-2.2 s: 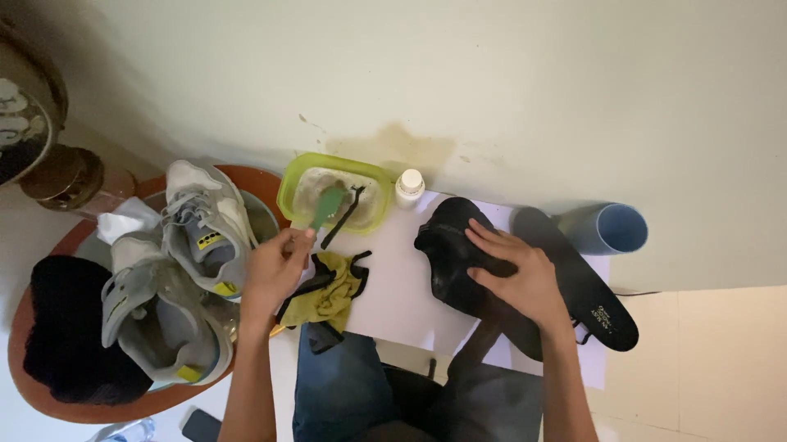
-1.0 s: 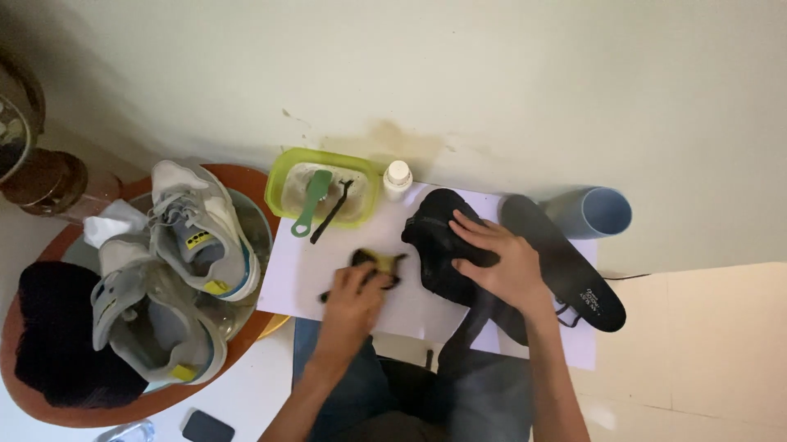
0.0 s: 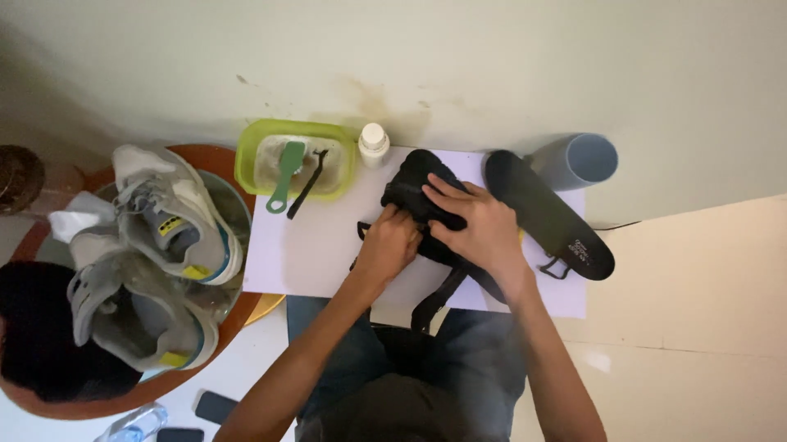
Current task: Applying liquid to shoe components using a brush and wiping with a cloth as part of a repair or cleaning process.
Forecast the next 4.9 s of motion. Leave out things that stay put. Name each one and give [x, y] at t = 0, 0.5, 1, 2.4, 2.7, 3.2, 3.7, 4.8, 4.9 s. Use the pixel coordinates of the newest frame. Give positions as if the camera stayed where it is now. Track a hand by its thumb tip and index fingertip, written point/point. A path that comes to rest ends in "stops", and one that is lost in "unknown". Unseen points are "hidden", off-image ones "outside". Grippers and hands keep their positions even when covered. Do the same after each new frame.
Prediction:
yellow cloth with black trim: [384, 233] [375, 271] [400, 245] [318, 237] [310, 252] stops
black shoe: [443, 223] [444, 223] [444, 224] [449, 219] [451, 221] [531, 244] [530, 233] [524, 192] [516, 207]
left hand: [417, 228]/[412, 237] [388, 252]/[396, 254] [422, 233]/[419, 238] [330, 244]/[332, 241] [255, 225]/[252, 221] [279, 186]/[263, 173] [271, 201]/[272, 191] [264, 217]/[264, 198] [272, 226]/[274, 206]
right hand: [432, 224]/[422, 192] [431, 225]/[422, 190] [430, 227]/[425, 192] [432, 233]/[434, 177] [457, 225]/[434, 170] [495, 220]/[457, 202] [475, 220]/[464, 210] [453, 172]/[457, 180] [437, 182]/[444, 189]

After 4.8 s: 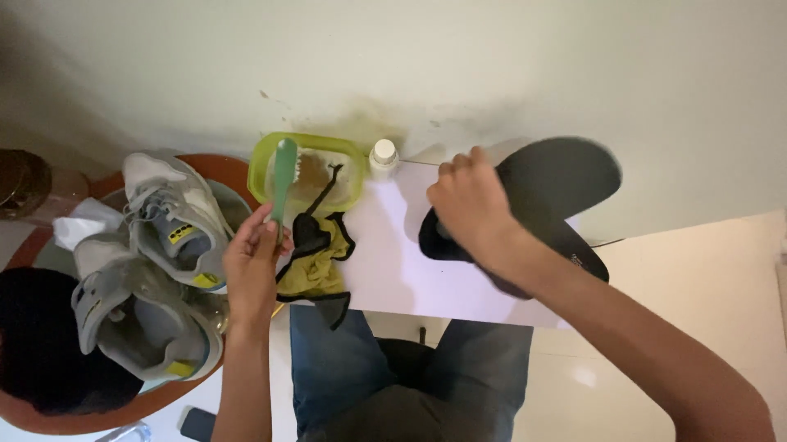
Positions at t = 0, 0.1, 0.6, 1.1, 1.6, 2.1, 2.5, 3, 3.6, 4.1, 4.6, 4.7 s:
green cleaning brush: [282, 183] [296, 188] [390, 264] [399, 260] [394, 260] [416, 262] [396, 256] [397, 254] [406, 262] [407, 269] [424, 255] [419, 242]
black shoe: [523, 206] [514, 221] [498, 226] [497, 232] [497, 232] [497, 239] [500, 240] [513, 238] [518, 238] [524, 238] stops
left hand: [270, 225]/[270, 206] [278, 234]/[280, 214] [361, 282]/[376, 263] [394, 275]/[392, 271] [390, 277]/[398, 256] [420, 272]/[430, 263] [400, 259]/[404, 248] [383, 260]/[394, 260] [401, 284]/[413, 301] [398, 288]/[410, 308] [417, 272]/[436, 293] [413, 260]/[432, 278]
right hand: [455, 186]/[459, 194] [439, 196]/[446, 202] [437, 207]/[440, 212] [437, 217]/[442, 221] [433, 217]/[445, 222] [434, 217]/[446, 228] [434, 222]/[444, 232] [451, 219]/[446, 216] [460, 213]/[451, 208] [469, 210]/[458, 204] [471, 200]/[459, 195] [471, 199]/[461, 196]

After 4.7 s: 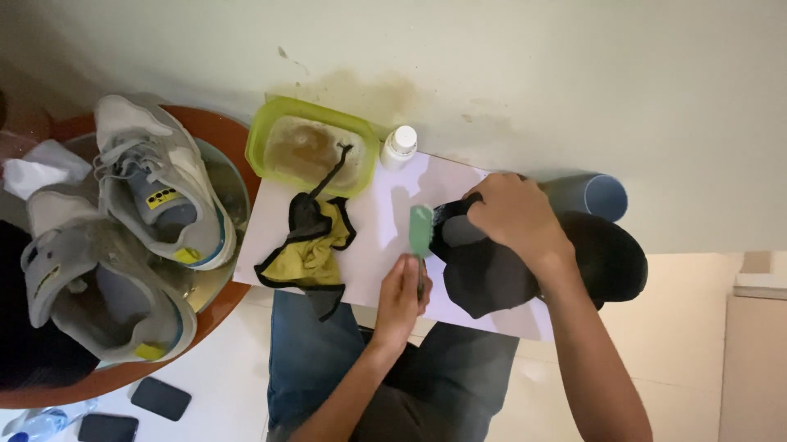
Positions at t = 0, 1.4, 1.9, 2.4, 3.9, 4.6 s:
green cleaning brush: [419, 244] [409, 275] [417, 269] [414, 271] [403, 261] [389, 253]
black shoe: [531, 255] [527, 246] [531, 248] [531, 249] [506, 268] [528, 260]
left hand: [409, 262]/[427, 283] [393, 286]/[398, 315] [399, 281]/[406, 307] [399, 288]/[404, 310] [396, 260]/[395, 260] [378, 239]/[376, 249]
right hand: [484, 209]/[469, 202] [486, 200]/[474, 196] [491, 200]/[478, 198] [484, 206]/[474, 203] [447, 225]/[447, 236] [467, 241]/[458, 247]

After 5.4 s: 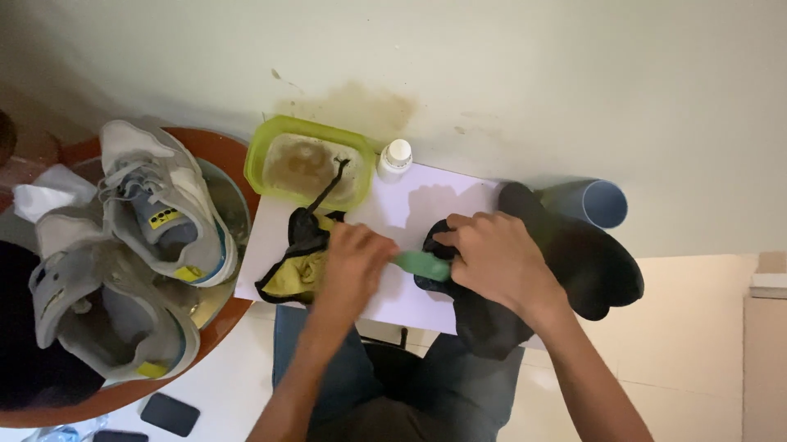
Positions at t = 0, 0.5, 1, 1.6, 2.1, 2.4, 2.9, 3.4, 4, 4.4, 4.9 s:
green cleaning brush: [407, 260] hidden hidden [412, 314] [414, 302] [419, 292] [408, 289] [422, 260] [435, 285] [320, 246] [294, 186]
black shoe: [531, 270] [515, 285] [509, 285] [503, 300] [511, 294] [529, 273] [526, 259] [528, 266] [535, 273] stops
left hand: [392, 246]/[395, 255] [416, 280]/[409, 275] [413, 275]/[412, 261] [406, 323]/[392, 312] [406, 306]/[391, 295] [406, 304]/[392, 287] [392, 305]/[390, 298] [410, 280]/[411, 282] [424, 303]/[430, 314] [301, 290]/[314, 263] [271, 191]/[246, 162]
right hand: [461, 253]/[444, 251] [440, 256]/[450, 251] [434, 254]/[445, 253] [433, 275]/[440, 270] [440, 266]/[445, 261] [465, 246]/[451, 232] [461, 232]/[447, 231] [467, 226]/[455, 221] [482, 232]/[464, 227] [470, 234]/[456, 220] [468, 230]/[462, 224]

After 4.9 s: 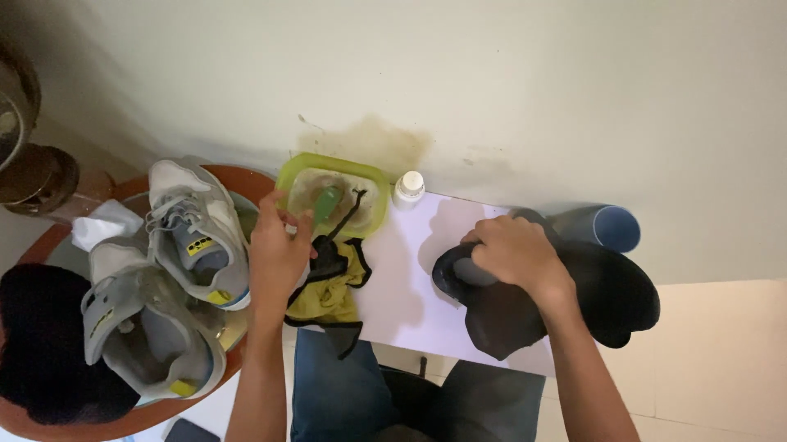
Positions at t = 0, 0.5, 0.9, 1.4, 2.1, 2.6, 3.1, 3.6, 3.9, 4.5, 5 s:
yellow cloth with black trim: [328, 292] [339, 282] [410, 287] [432, 285] [450, 298] [448, 315] [453, 311] [449, 292] [443, 306] [393, 288] [420, 290]
black shoe: [541, 290] [536, 286] [533, 289] [534, 291] [537, 296] [521, 297] [534, 281] [539, 279] [534, 285] [538, 281] [527, 287]
left hand: [302, 216]/[281, 192] [365, 296]/[336, 256] [412, 317]/[420, 285] [442, 301]/[450, 286] [458, 310]/[458, 283] [457, 316]/[437, 307] [448, 333]/[467, 301] [458, 307]/[468, 286] [459, 304]/[455, 302] [402, 287]/[383, 253] [430, 280]/[421, 263]
right hand: [479, 247]/[474, 243] [471, 250]/[478, 258] [467, 259]/[469, 255] [456, 243]/[472, 265] [457, 250]/[469, 269] [437, 264]/[448, 276] [457, 252]/[464, 254] [480, 246]/[463, 249] [474, 238]/[468, 253] [477, 227]/[480, 251] [452, 232]/[464, 254]

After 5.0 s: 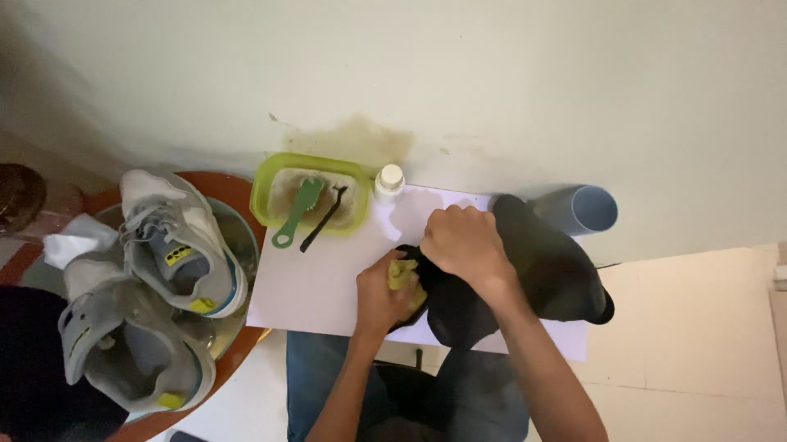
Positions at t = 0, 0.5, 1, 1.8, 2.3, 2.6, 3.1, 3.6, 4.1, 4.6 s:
yellow cloth with black trim: [405, 285] [359, 283] [361, 291] stops
black shoe: [510, 277] [519, 292] [472, 262] [507, 285] [485, 274] [488, 280] [453, 267] [478, 267] stops
left hand: [413, 274]/[405, 257] [377, 285]/[354, 241] [436, 294]/[424, 259] [438, 310]/[441, 290] [436, 313]/[437, 288] [433, 326]/[436, 291] [434, 309]/[421, 317] [472, 325]/[460, 351] [318, 264]/[310, 253] [293, 233]/[290, 199]
right hand: [432, 224]/[446, 247] [512, 255]/[463, 231] [505, 283]/[493, 231] [482, 291]/[432, 262] [521, 287]/[528, 252] [510, 199]/[575, 172] [489, 294]/[515, 244] [514, 314]/[511, 268] [515, 306]/[507, 262] [453, 299]/[430, 267]

